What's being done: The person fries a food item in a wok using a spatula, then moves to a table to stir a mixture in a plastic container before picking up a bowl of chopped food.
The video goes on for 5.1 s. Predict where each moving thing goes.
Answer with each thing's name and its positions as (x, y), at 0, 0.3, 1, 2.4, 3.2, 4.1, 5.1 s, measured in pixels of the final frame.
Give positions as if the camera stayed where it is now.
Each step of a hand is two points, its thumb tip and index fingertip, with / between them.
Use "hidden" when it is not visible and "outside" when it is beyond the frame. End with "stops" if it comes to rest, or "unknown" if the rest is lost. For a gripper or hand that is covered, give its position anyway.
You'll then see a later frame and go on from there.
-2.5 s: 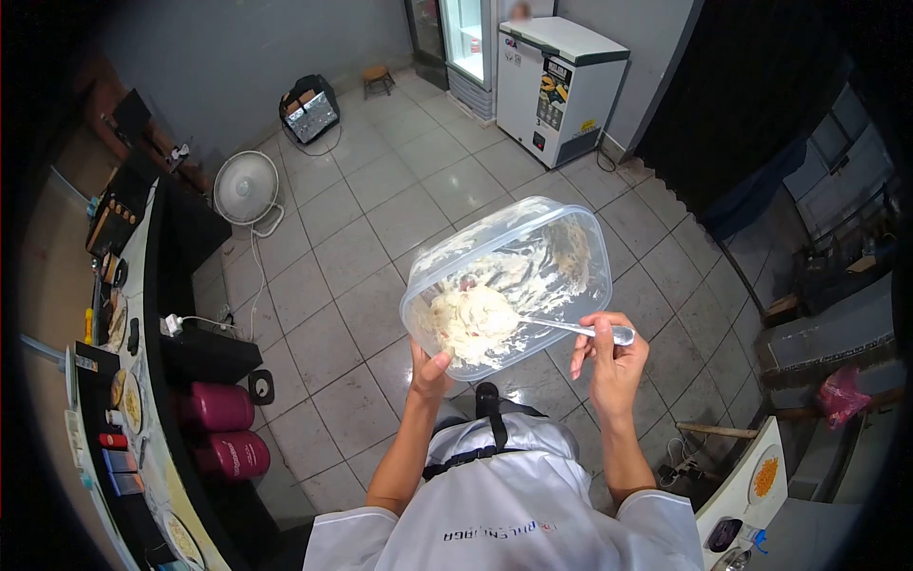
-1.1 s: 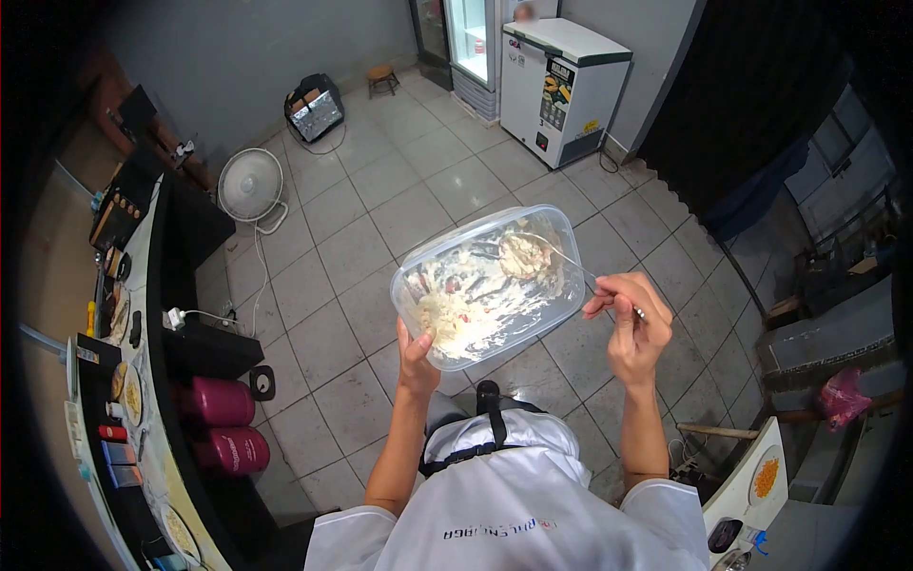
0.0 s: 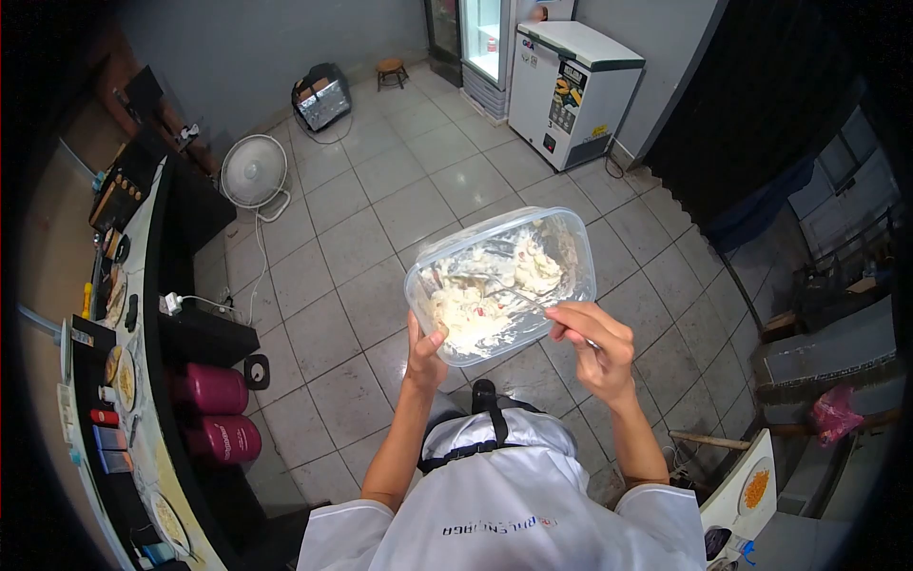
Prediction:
metal spoon: (536, 303) (522, 324) (523, 353) (568, 305) (550, 269) (546, 262) (515, 327)
left hand: (440, 335)/(437, 282) (436, 338)/(438, 285) (465, 336)/(442, 284) unknown
right hand: (566, 325)/(554, 315) (565, 346)/(553, 335) (560, 369)/(543, 364) (632, 297)/(603, 306) (608, 277)/(580, 272) (572, 310)/(574, 286) (554, 373)/(548, 348)

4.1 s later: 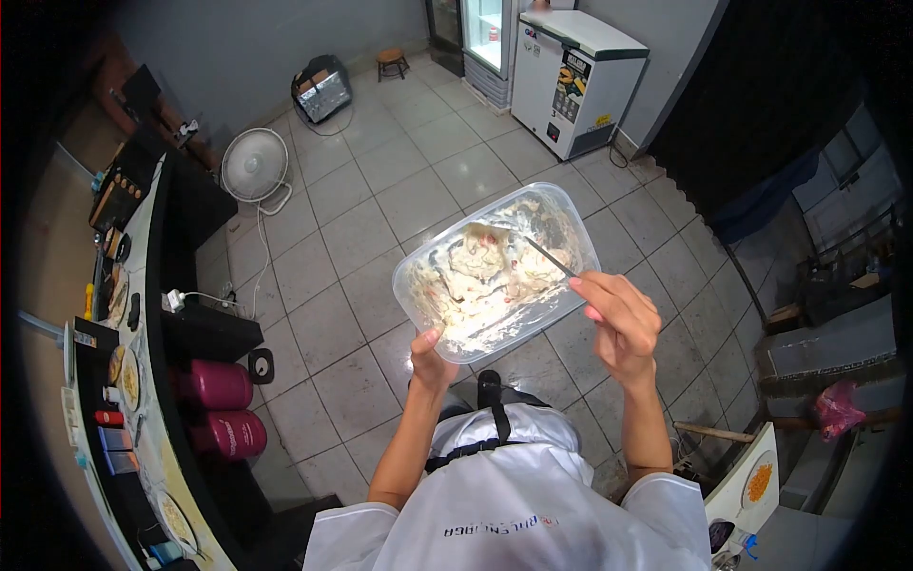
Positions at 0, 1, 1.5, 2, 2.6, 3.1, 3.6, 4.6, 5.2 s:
clear plastic container of creamy mixture: (495, 273) (496, 271) (499, 268) (511, 262) (519, 265) (508, 265) (489, 268) (268, 343) (192, 416)
metal spoon: (546, 256) (515, 323) (537, 313) (529, 336) (530, 313) (544, 305) (514, 321) (240, 381) (178, 429)
left hand: (434, 333)/(448, 281) (434, 332)/(443, 280) (439, 332)/(445, 280) (470, 324)/(455, 273) (477, 318)/(458, 269) (458, 321)/(454, 275) (431, 337)/(436, 284) (257, 421)/(255, 377) (208, 476)/(196, 447)
right hand: (574, 305)/(576, 281) (555, 370)/(548, 345) (573, 365)/(574, 342) (563, 347)/(549, 352) (572, 305)/(554, 313) (588, 299)/(568, 307) (534, 356)/(525, 324) (263, 405)/(257, 385) (183, 424)/(184, 422)

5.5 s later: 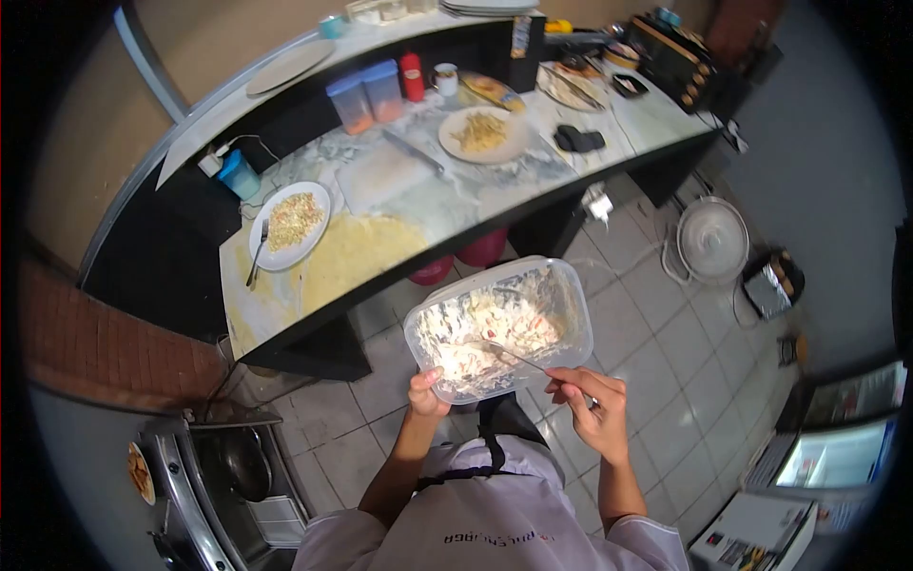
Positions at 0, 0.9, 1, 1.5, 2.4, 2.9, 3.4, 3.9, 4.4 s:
clear plastic container of creamy mixture: (498, 330) (486, 189) (494, 181) (544, 167) (557, 165) (558, 162) (558, 156) (558, 154) (554, 161)
metal spoon: (525, 363) (499, 107) (509, 104) (570, 100) (587, 103) (590, 102) (590, 106) (590, 102) (583, 118)
left hand: (430, 376)/(451, 335) (453, 202)/(462, 197) (464, 191)/(469, 186) (512, 181)/(507, 182) (515, 179)/(523, 184) (524, 175)/(530, 182) (525, 155)/(525, 165) (526, 160)/(525, 168) (522, 164)/(522, 171)
right hand: (560, 384)/(553, 371) (538, 176)/(536, 190) (546, 171)/(545, 185) (579, 157)/(586, 168) (587, 153)/(595, 165) (589, 150)/(594, 161) (582, 153)/(588, 162) (581, 150)/(588, 158) (575, 155)/(581, 161)

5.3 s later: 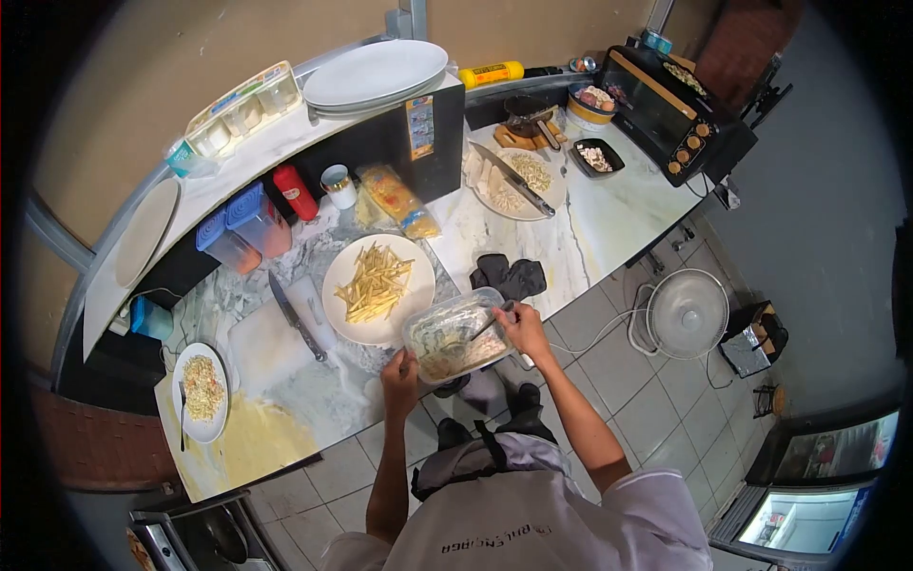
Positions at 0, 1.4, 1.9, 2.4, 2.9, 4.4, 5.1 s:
clear plastic container of creamy mixture: (458, 335) (590, 231) (588, 226) (579, 224) (574, 237) stops
metal spoon: (482, 330) (605, 232) (594, 217) stops
black square bowl of chopped food: (596, 157) (596, 157) (596, 158) (618, 164) (618, 192) hidden hidden
left hand: (413, 355)/(417, 352) (561, 251)/(552, 249) (557, 249)/(546, 248) (550, 250)/(536, 247) (551, 244)/(541, 234) unknown
right hand: (494, 310)/(507, 316) (610, 222)/(610, 227) (604, 167)/(599, 182) (631, 172)/(622, 185) (646, 196)/(644, 205) (533, 431)/(536, 431) (531, 434)/(534, 430)

